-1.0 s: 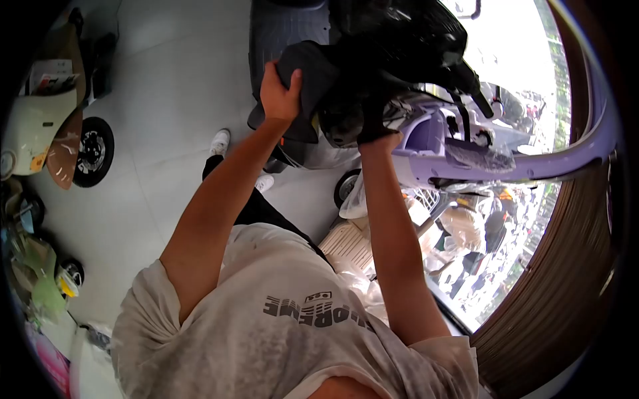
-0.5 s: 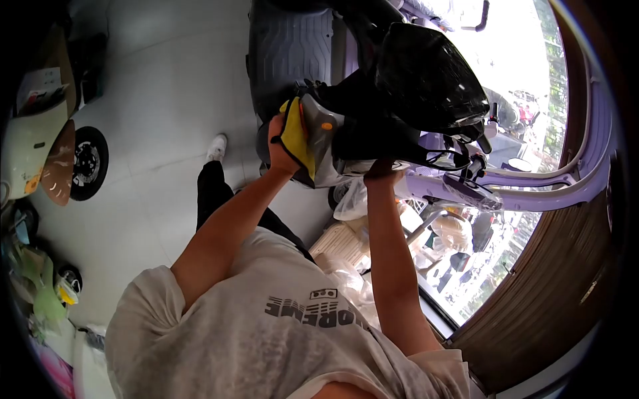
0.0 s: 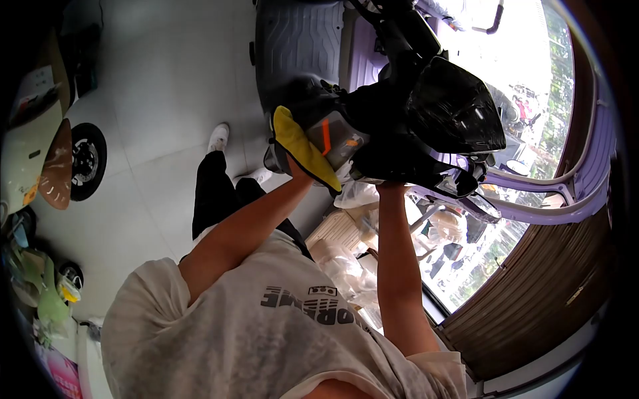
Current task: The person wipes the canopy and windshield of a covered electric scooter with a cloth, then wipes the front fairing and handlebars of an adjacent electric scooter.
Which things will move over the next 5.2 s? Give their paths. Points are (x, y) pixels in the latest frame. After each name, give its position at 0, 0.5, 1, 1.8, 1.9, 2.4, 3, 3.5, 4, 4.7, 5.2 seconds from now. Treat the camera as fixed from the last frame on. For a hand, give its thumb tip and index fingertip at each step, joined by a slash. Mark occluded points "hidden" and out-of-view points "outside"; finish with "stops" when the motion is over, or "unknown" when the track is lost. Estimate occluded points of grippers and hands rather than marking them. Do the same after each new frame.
yellow and gray cleaning cloth: (303, 148) (295, 148) (290, 152) (301, 171) (295, 162) (286, 126) (280, 122) (272, 121) (271, 161) (295, 181) (336, 180)
left hand: (317, 140)/(305, 123) (301, 133)/(289, 120) (279, 136)/(273, 128) (297, 152)/(283, 147) (296, 145)/(281, 140) (269, 108)/(282, 99) (267, 94)/(280, 93) (265, 97)/(277, 96) (276, 138)/(287, 137) (300, 156)/(311, 153) (326, 165)/(336, 162)
right hand: (416, 159)/(400, 138) (413, 159)/(399, 143) (415, 155)/(398, 136) (397, 161)/(391, 158) (385, 174)/(381, 175) (320, 128)/(334, 101) (325, 113)/(332, 103) (323, 113)/(335, 107) (323, 113)/(332, 106) (325, 115)/(329, 105) (307, 206)/(306, 199)

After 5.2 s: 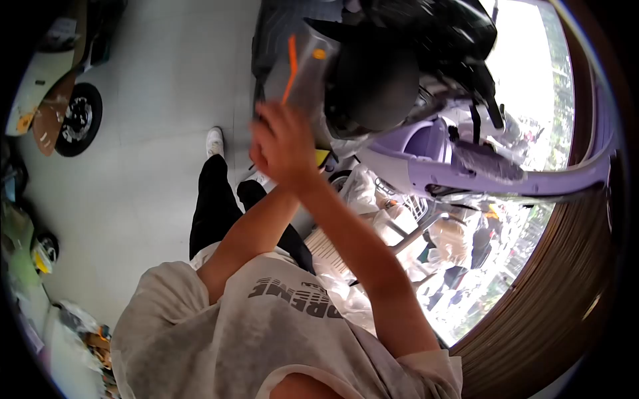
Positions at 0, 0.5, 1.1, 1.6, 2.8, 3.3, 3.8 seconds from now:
yellow and gray cleaning cloth: (318, 159) (303, 150) (330, 154) hidden (348, 140) (294, 152) (274, 122)
left hand: (308, 138)/(320, 137) (304, 142)/(314, 146) (244, 63)/(229, 53) (276, 9)/(278, 10) (230, 32)/(234, 10) (274, 10)/(268, 9) (168, 96)/(173, 107)
right hand: (263, 137)/(260, 123) (311, 157)/(320, 158) (316, 146)/(347, 150) (384, 105)/(396, 103) (340, 138)/(360, 139) (311, 154)/(306, 147) (304, 133)/(301, 120)

